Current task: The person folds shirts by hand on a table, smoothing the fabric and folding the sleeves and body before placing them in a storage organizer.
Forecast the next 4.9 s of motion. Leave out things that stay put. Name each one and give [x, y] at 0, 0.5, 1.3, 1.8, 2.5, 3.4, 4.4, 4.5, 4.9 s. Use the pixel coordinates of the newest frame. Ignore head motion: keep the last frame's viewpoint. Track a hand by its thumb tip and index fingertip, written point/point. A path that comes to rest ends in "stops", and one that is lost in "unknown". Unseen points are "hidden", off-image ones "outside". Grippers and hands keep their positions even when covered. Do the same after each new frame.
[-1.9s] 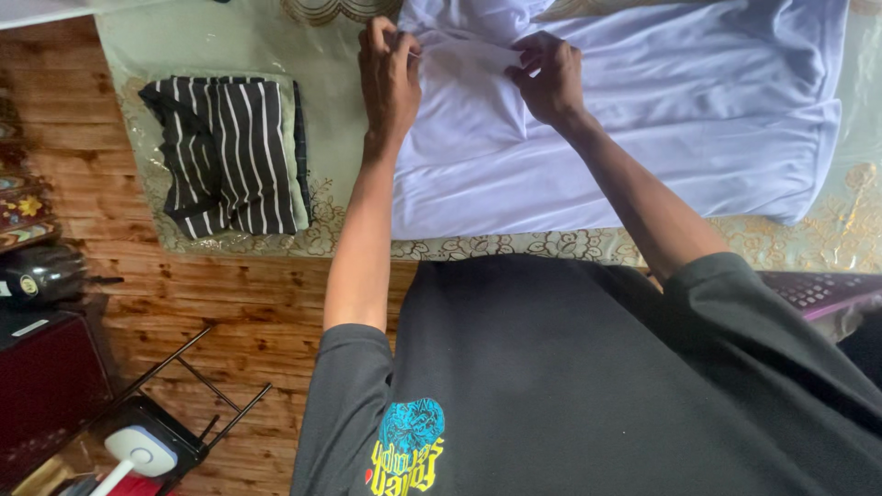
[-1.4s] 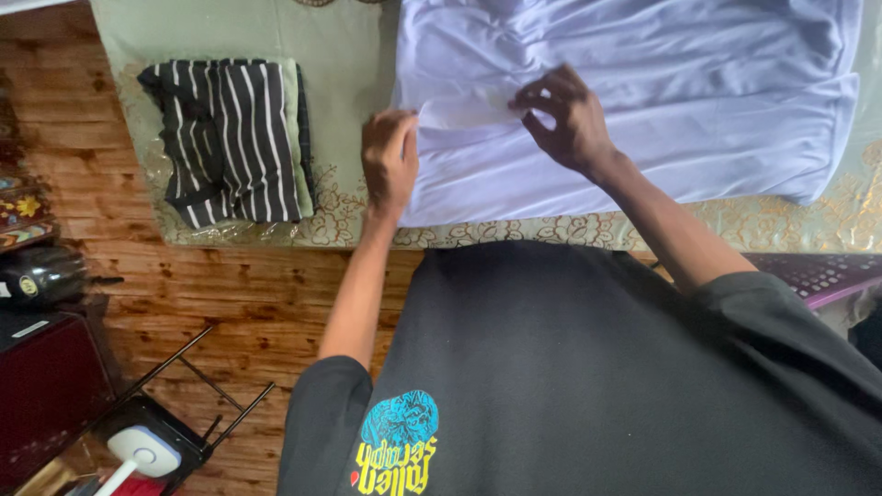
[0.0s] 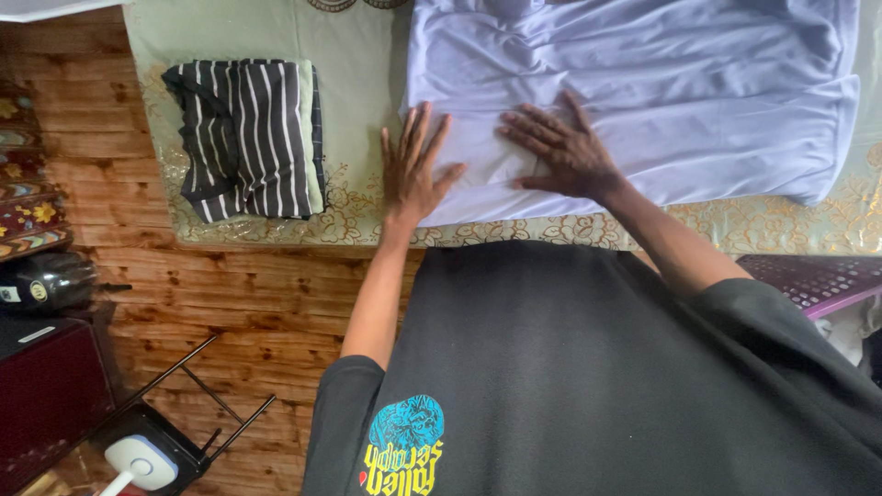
pale lavender shirt: [627, 94] [627, 94] [627, 94] [625, 136] [614, 132] [617, 128] [638, 156] [628, 160] [618, 161]
left hand: [465, 163]/[449, 114] [465, 150]/[470, 119] [512, 132]/[500, 93] [496, 131]/[487, 111] [485, 44]/outside [481, 32]/outside [442, 209]/[427, 199] [445, 184]/[427, 181] [468, 95]/[447, 102]
right hand: [509, 188]/[500, 129] [486, 180]/[486, 123] [697, 148]/[714, 99] [719, 163]/[721, 136] [758, 75]/[768, 63] [769, 67]/[773, 50] [824, 129]/[813, 130] [802, 139]/[796, 140] [758, 150]/[760, 142]

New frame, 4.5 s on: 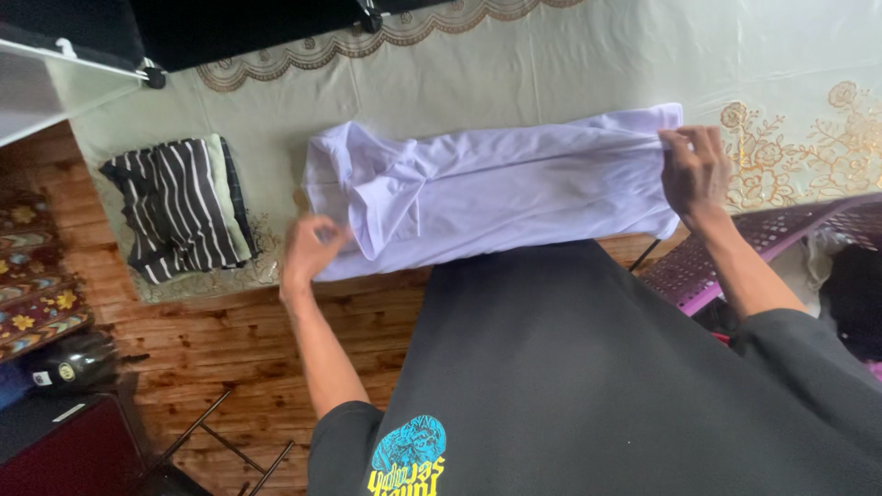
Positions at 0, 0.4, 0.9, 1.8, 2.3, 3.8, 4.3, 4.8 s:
pale lavender shirt: [496, 190] [495, 190] [497, 193] [484, 195] [492, 194] [505, 195] [492, 191] [472, 189]
left hand: [353, 239]/[337, 240] [356, 158]/[341, 168] [306, 198]/[320, 200] [307, 203]/[316, 220] [335, 216]/[321, 206] [337, 216]/[348, 221] [304, 148]/[300, 166] [277, 141]/[261, 147]
right hand: [667, 133]/[664, 135] [638, 148]/[636, 142] [666, 134]/[650, 124] [678, 127]/[664, 120] [678, 112]/[667, 115] [397, 234]/[406, 224] [393, 237]/[408, 254] [399, 237]/[412, 252]

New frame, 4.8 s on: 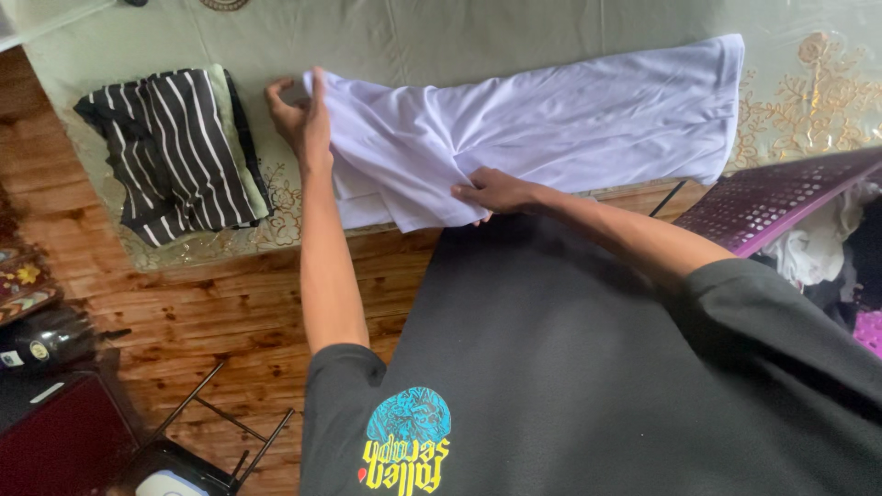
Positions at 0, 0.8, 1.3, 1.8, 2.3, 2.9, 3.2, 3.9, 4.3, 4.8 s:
pale lavender shirt: [531, 135] [530, 139] [536, 134] [540, 133] [523, 141] [537, 126] [552, 124] [559, 118] [555, 129] [552, 130]
left hand: [317, 76]/[294, 83] [376, 191]/[331, 146] [346, 178]/[333, 180] [325, 82]/[315, 92] [334, 98]/[294, 93] [419, 143]/[392, 109] [412, 176]/[377, 167] [381, 202]/[369, 200] [379, 217]/[370, 192] [355, 139]/[356, 148]
right hand: [452, 187]/[461, 205] [428, 213]/[444, 221] [446, 211]/[463, 211] [472, 184]/[449, 154] [532, 157]/[524, 100] [629, 84]/[621, 54] [498, 157]/[478, 150] [463, 163]/[462, 158] [456, 148]/[460, 147] [449, 135]/[453, 138]

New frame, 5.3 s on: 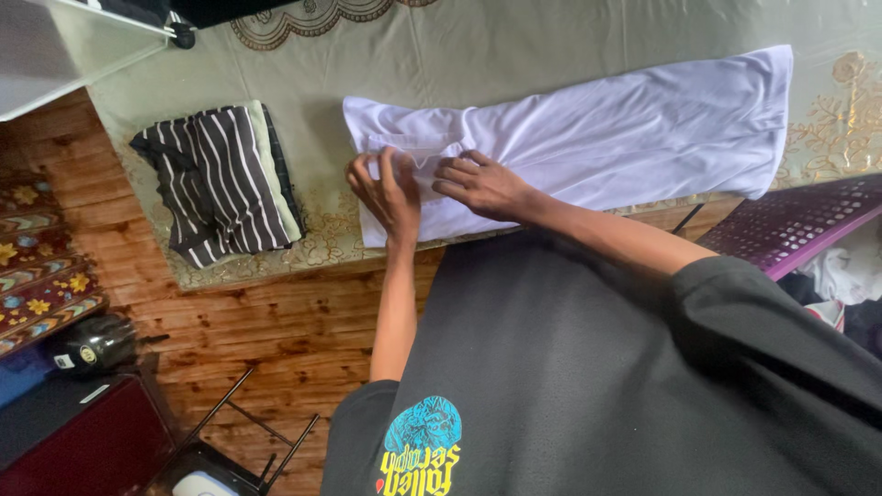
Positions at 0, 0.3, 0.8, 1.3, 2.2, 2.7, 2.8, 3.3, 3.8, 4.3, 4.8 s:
left hand: [408, 153]/[389, 149] [376, 138]/[366, 147] [366, 137]/[363, 143] [362, 158]/[357, 160] [362, 134]/[353, 141] [418, 158]/[373, 126] [416, 163]/[369, 131] [430, 162]/[428, 130] [435, 158]/[423, 124] [418, 162]/[404, 133] [542, 100]/[535, 74]
right hand: [459, 184]/[444, 174] [456, 182]/[438, 142] [454, 175]/[439, 136] [464, 174]/[455, 137] [467, 180]/[444, 146] [456, 197]/[425, 174] [456, 198]/[426, 180] [461, 194]/[431, 165] [581, 173]/[563, 135] [685, 122]/[681, 85] [738, 141]/[754, 140]

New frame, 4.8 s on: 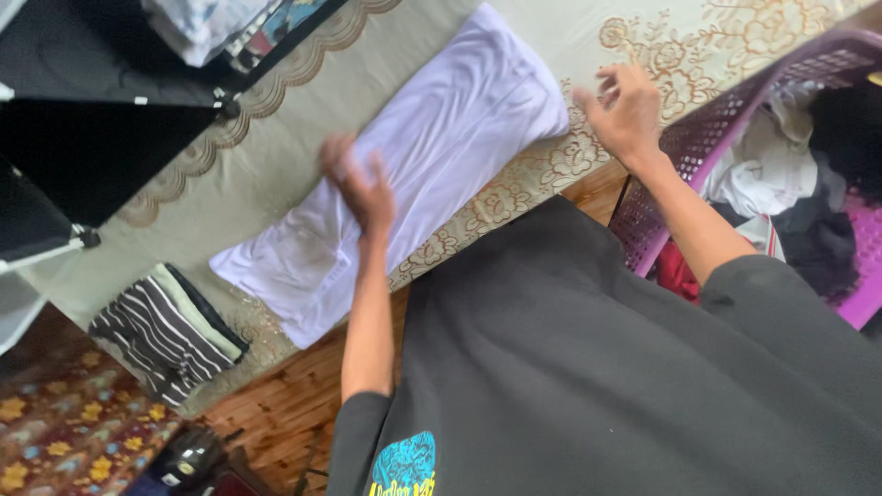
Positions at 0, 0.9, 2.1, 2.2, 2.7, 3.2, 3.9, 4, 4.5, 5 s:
pale lavender shirt: [400, 179] [400, 179] [420, 161] [422, 158] [409, 158] [403, 169] [394, 179] stops
left hand: [371, 155]/[350, 139] [512, 79]/[495, 30] [509, 18]/outside [508, 14]/outside [462, 29]/[474, 19] [493, 36]/[471, 36] [465, 39]/[456, 36] [463, 36]/[455, 31] [464, 35]/[462, 25] [458, 28]/[450, 27]
right hand: [579, 89]/[597, 78] [609, 101]/[609, 99] [578, 106]/[586, 88] [578, 103]/[586, 86] [540, 123]/[538, 117] [529, 120]/[530, 107] [526, 145]/[523, 124] [527, 151]/[527, 126] [531, 156]/[527, 133] [530, 147]/[524, 131]

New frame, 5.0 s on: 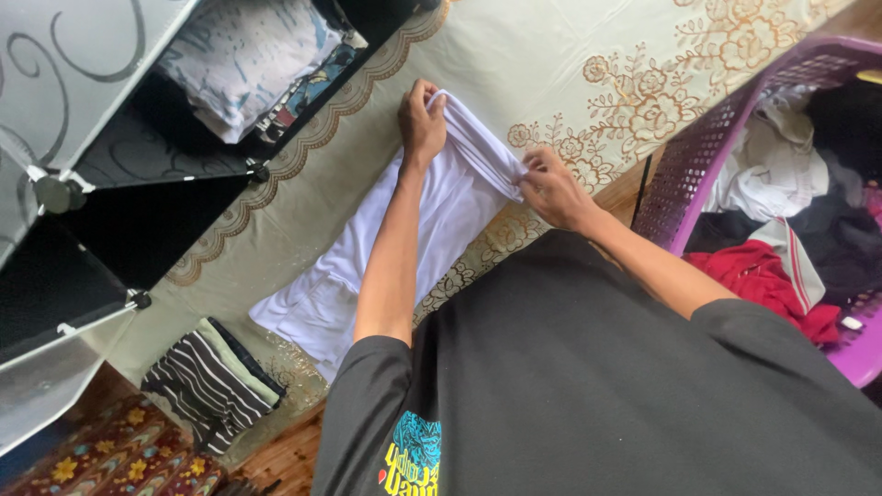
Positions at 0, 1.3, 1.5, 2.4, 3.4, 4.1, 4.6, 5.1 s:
pale lavender shirt: [397, 231] [421, 240] [420, 244] [416, 245] [412, 197] [416, 192] [414, 197] [422, 201]
left hand: [443, 96]/[435, 96] [380, 216]/[382, 203] [380, 219]/[384, 207] [429, 179]/[414, 168] [421, 86]/[424, 85] [428, 83]/[422, 77] [396, 150]/[389, 149] [405, 162]/[381, 158]
right hand: [519, 192]/[511, 178] [475, 266]/[462, 264] [478, 264]/[469, 265] [485, 255]/[484, 249] [505, 209]/[492, 198] [487, 231]/[474, 227] [484, 240]/[471, 237] [485, 242]/[472, 239]

